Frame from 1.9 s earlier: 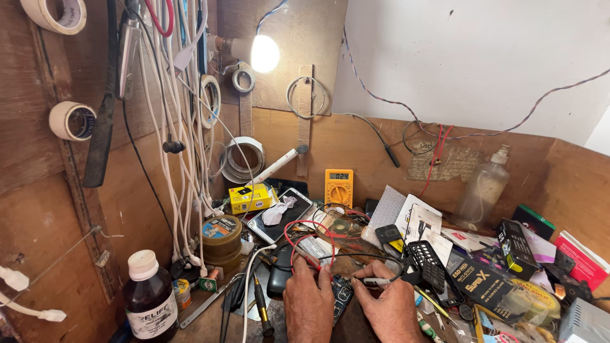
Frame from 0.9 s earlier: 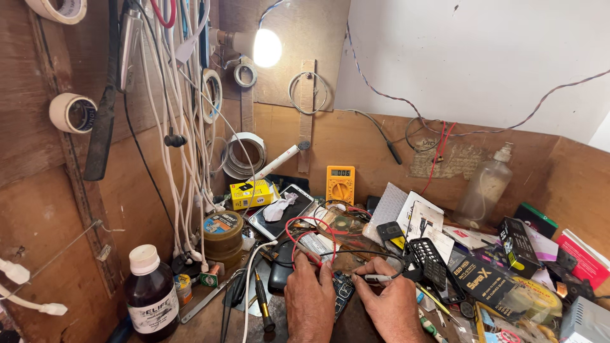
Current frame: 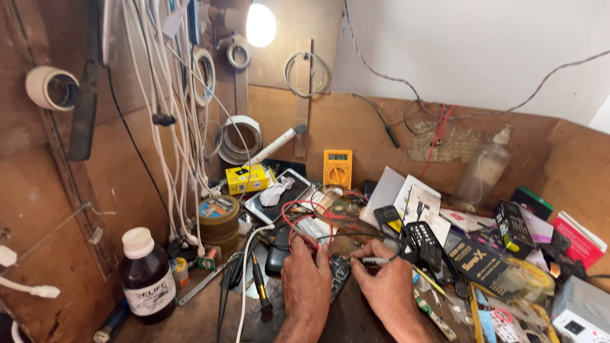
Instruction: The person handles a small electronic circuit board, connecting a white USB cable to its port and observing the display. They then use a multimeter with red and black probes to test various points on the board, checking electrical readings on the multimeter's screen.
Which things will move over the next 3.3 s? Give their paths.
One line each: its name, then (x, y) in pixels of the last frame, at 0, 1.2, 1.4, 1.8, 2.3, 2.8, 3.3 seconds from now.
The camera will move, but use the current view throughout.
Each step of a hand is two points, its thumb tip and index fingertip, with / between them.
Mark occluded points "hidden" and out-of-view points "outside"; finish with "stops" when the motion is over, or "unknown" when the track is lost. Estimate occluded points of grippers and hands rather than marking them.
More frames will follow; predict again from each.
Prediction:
left hand: (324, 247)/(307, 243) (327, 241)/(308, 228) (326, 241)/(307, 228) (325, 240)/(306, 227) (324, 241)/(308, 235) (323, 240)/(309, 237) (323, 242)/(308, 240)

